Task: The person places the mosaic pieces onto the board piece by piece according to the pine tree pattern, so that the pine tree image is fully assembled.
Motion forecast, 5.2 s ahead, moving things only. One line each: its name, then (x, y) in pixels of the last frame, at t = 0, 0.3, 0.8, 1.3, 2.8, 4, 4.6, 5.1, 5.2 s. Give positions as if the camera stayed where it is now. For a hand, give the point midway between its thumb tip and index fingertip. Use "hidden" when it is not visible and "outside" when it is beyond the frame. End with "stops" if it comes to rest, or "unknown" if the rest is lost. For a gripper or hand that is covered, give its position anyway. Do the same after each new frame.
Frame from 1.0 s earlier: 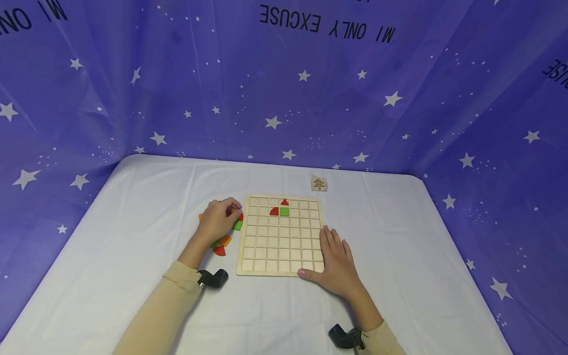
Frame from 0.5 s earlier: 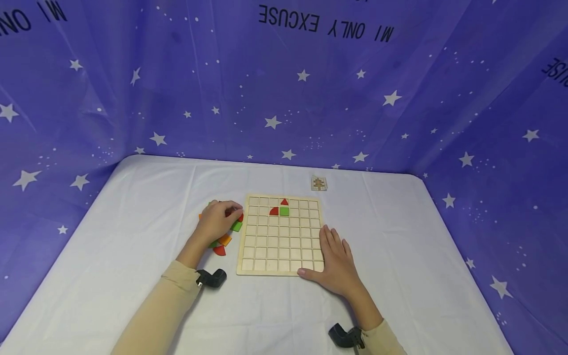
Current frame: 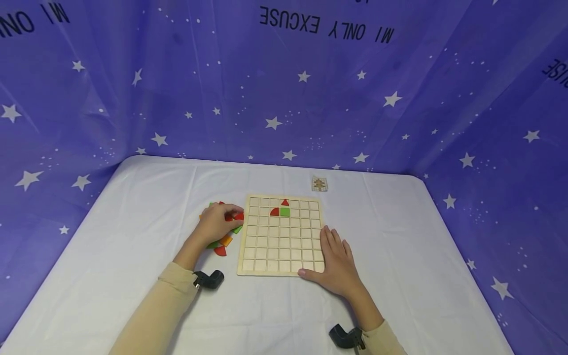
red quarter-circle mosaic piece: (240, 216) (240, 217) (240, 218) (244, 214) (293, 214) stops
left hand: (242, 218) (242, 218) (241, 219) (245, 216) (295, 216) stops

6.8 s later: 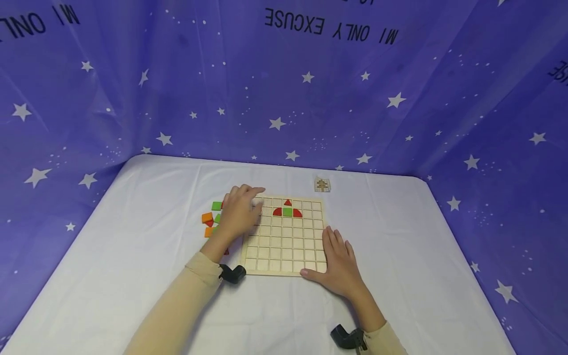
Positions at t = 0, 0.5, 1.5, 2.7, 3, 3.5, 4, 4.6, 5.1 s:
red quarter-circle mosaic piece: (227, 206) (227, 206) (228, 205) (228, 206) (229, 204) (256, 212) (267, 219) stops
left hand: (262, 197) (225, 201) (229, 205) (230, 209) (229, 205) (257, 214) (269, 221) stops

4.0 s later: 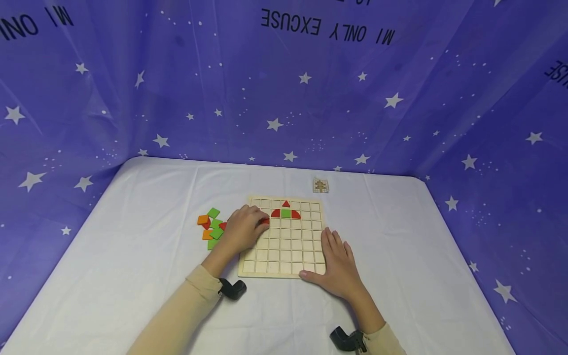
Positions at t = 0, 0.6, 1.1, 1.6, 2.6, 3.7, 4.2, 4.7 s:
left hand: (267, 223) (267, 224) (268, 224) (267, 223) (255, 216) (225, 224) (235, 232) (236, 230)

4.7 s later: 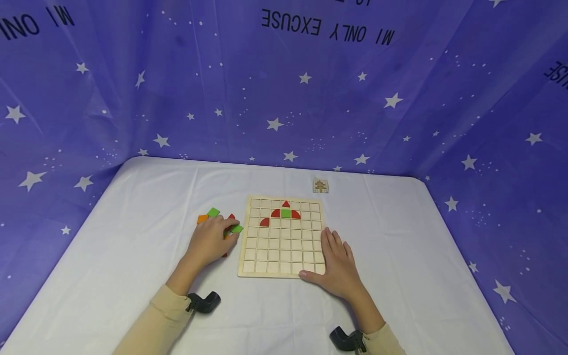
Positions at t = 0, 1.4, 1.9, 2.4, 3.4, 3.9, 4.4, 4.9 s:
green square mosaic piece: (236, 229) (239, 228) (238, 220) (268, 224) (275, 224) stops
left hand: (236, 230) (237, 230) (238, 222) (267, 226) (275, 227) stops

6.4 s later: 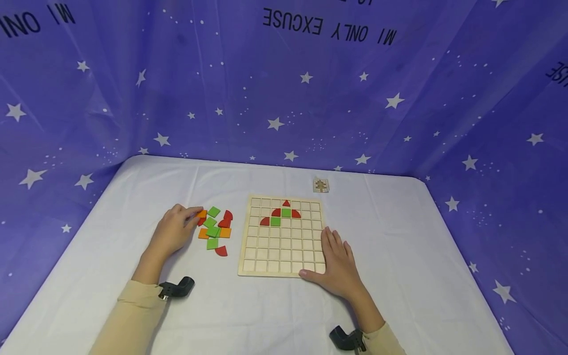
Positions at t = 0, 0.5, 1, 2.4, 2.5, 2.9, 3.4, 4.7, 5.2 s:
orange square mosaic piece: (202, 214) (202, 215) (204, 215) (284, 225) stops
left hand: (197, 214) (200, 217) (202, 217) (284, 227) (285, 228) stops

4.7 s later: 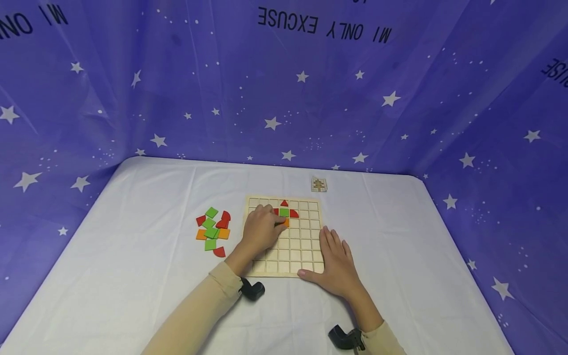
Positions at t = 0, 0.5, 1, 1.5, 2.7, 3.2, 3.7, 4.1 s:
left hand: (286, 224) (285, 224) (284, 223) (271, 224) (209, 243) (208, 247) (208, 250) (210, 252)

